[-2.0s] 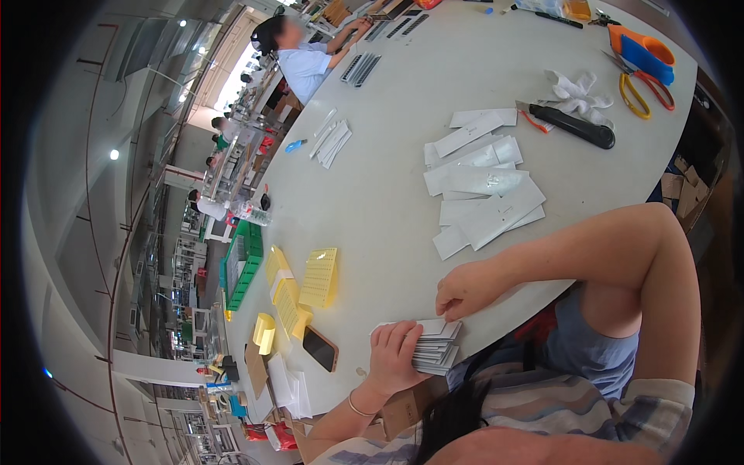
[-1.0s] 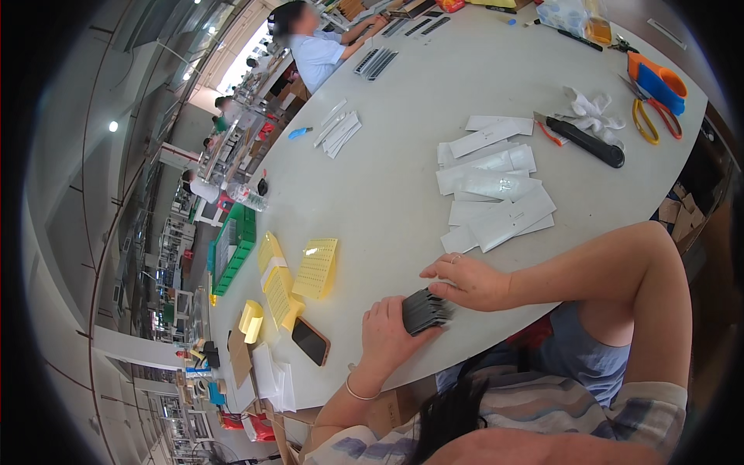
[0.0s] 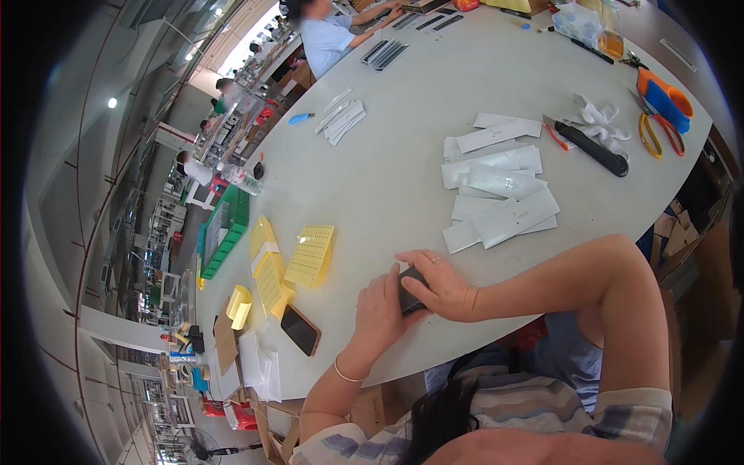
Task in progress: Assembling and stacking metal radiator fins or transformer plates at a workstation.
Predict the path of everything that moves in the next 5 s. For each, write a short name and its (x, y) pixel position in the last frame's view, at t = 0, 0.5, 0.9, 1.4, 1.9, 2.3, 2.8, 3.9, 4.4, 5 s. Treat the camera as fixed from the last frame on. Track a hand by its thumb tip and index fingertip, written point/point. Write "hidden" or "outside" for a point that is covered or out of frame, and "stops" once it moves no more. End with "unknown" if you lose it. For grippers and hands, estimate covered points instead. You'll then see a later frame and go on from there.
stack of thin black-and-white plates: (409, 292) (398, 289) (395, 291) (398, 290) (397, 292) (397, 293) (397, 294) (411, 285) (421, 275) (423, 274)
left hand: (427, 311)/(397, 266) (401, 302)/(367, 268) (339, 307)/(349, 278) (346, 302)/(359, 272) (352, 302)/(360, 274) (352, 301)/(362, 276) (351, 301)/(364, 277) (368, 290)/(375, 269) (380, 279)/(384, 263) (384, 275)/(385, 262)

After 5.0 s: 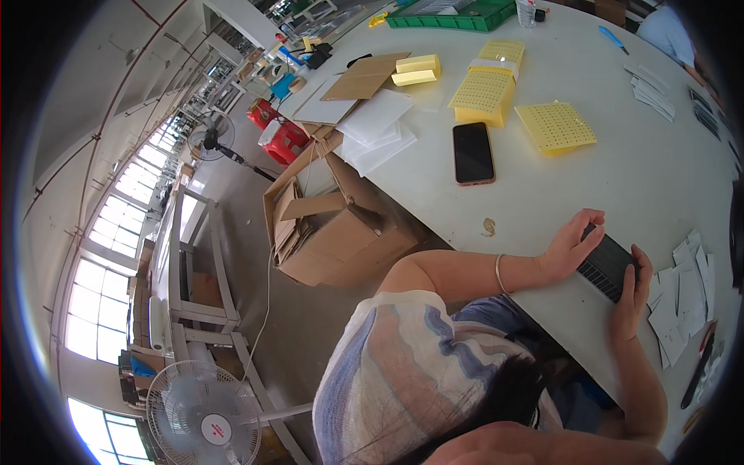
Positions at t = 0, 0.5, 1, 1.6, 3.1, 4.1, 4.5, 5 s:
stack of thin black-and-white plates: (607, 264) (599, 261) (594, 258) (593, 260) (595, 247) (599, 252) stops
left hand: (598, 228)/(601, 217) (585, 227)/(590, 211) (584, 236)/(587, 211) (564, 275)/(603, 229) (587, 232)/(620, 230) (591, 235)/(622, 225) stops
right hand: (631, 268)/(633, 249) (618, 268)/(625, 250) (615, 266)/(621, 247) (614, 264)/(620, 247) (595, 268)/(616, 241) (604, 259)/(616, 237) (605, 264)/(618, 239) (605, 265)/(620, 240)

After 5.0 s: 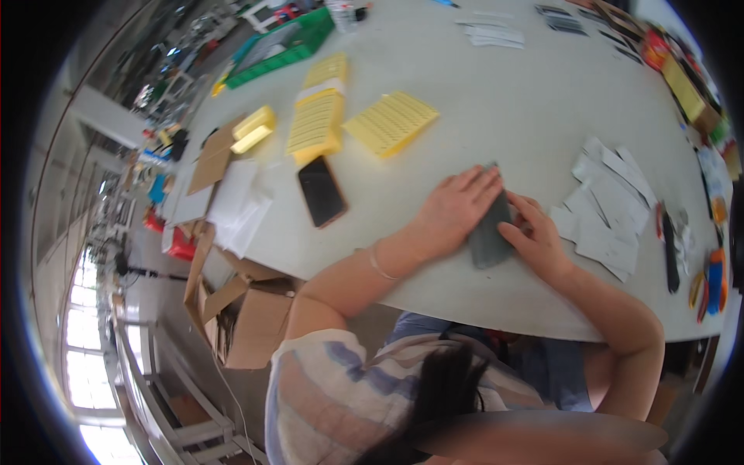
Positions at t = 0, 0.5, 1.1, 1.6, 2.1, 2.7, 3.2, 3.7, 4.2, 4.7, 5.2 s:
right hand: (500, 229)/(505, 195) (497, 229)/(503, 195) (497, 227)/(502, 195) (497, 226)/(502, 194) (497, 228)/(502, 196) (509, 220)/(502, 192) (486, 236)/(501, 202) (487, 236)/(502, 202) (487, 235)/(501, 203) (502, 226)/(501, 193) (486, 234)/(497, 200)

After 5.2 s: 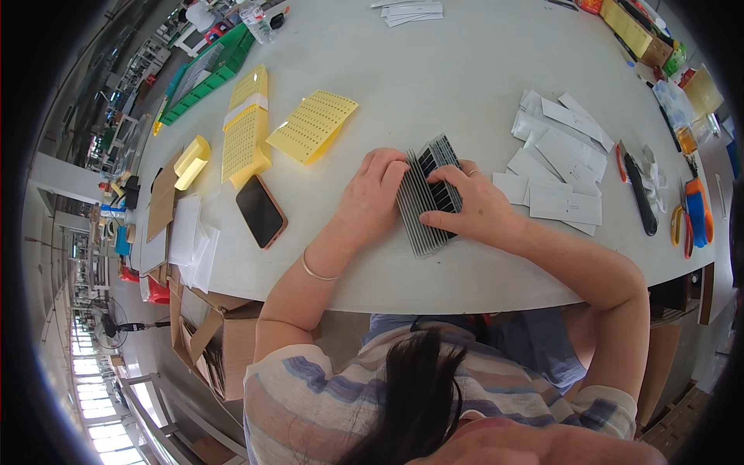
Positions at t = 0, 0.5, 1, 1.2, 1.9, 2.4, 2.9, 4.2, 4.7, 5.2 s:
stack of thin black-and-white plates: (429, 195) (428, 196) (428, 196) (429, 196) (427, 192) (427, 195) (434, 192) (459, 187) (508, 206) (520, 285)
left hand: (394, 187)/(404, 171) (389, 189)/(401, 168) (388, 189)/(400, 167) (389, 189)/(401, 165) (396, 189)/(391, 156) (388, 184)/(387, 165) (379, 181)/(391, 172) (437, 185)/(475, 145) (471, 212)/(489, 181) (489, 287)/(503, 256)
right hand: (429, 218)/(436, 180) (428, 220)/(434, 179) (438, 210)/(429, 173) (446, 207)/(427, 177) (423, 226)/(428, 179) (424, 227)/(427, 182) (426, 225)/(429, 178) (470, 209)/(471, 146) (518, 245)/(530, 182) (515, 309)/(561, 267)

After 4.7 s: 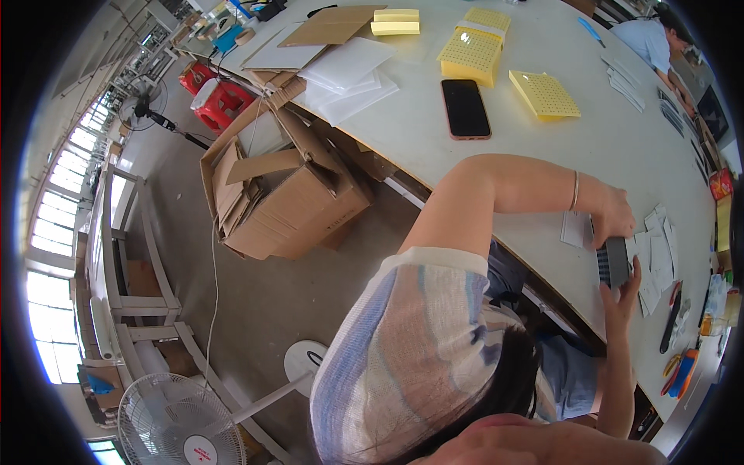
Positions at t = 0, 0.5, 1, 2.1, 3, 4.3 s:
stack of thin black-and-white plates: (614, 259) (584, 317) (554, 309) (562, 453) (553, 433) (550, 436)
left hand: (592, 244)/(612, 235) (575, 302)/(597, 287) (556, 299)/(591, 303) (586, 316)/(601, 322) (569, 308)/(578, 318) (570, 309)/(578, 320)
right hand: (601, 289)/(634, 255) (569, 333)/(617, 322) (548, 327)/(582, 331) (562, 456)/(571, 464) (548, 435)/(562, 442) (551, 438)/(563, 446)

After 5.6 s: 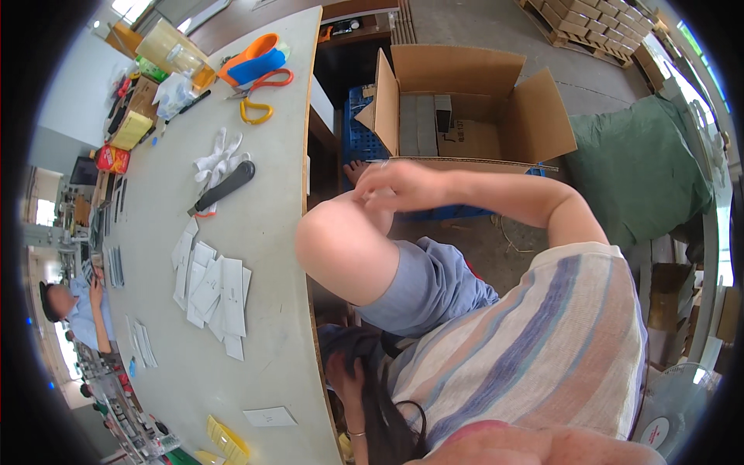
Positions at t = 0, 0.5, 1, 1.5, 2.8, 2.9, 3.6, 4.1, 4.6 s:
single white rectangular plate: (270, 416) (270, 416) (270, 416) (270, 416) (270, 416) (270, 416) (276, 415) (269, 395) (296, 352)
left hand: (357, 362)/(344, 354) (344, 369)/(325, 364) (344, 370)/(328, 363) (345, 370)/(327, 365) (383, 383)/(381, 379) (383, 388)/(380, 381) (291, 421)/(271, 405) (283, 398)/(261, 394) (330, 356)/(294, 351)
right hand: (372, 199)/(361, 193) (343, 189)/(347, 173) (351, 188)/(351, 168) (352, 191)/(348, 170) (351, 171)/(346, 190) (347, 172)/(341, 189) (299, 186)/(290, 189) (260, 295)/(225, 302) (247, 263)/(217, 281)

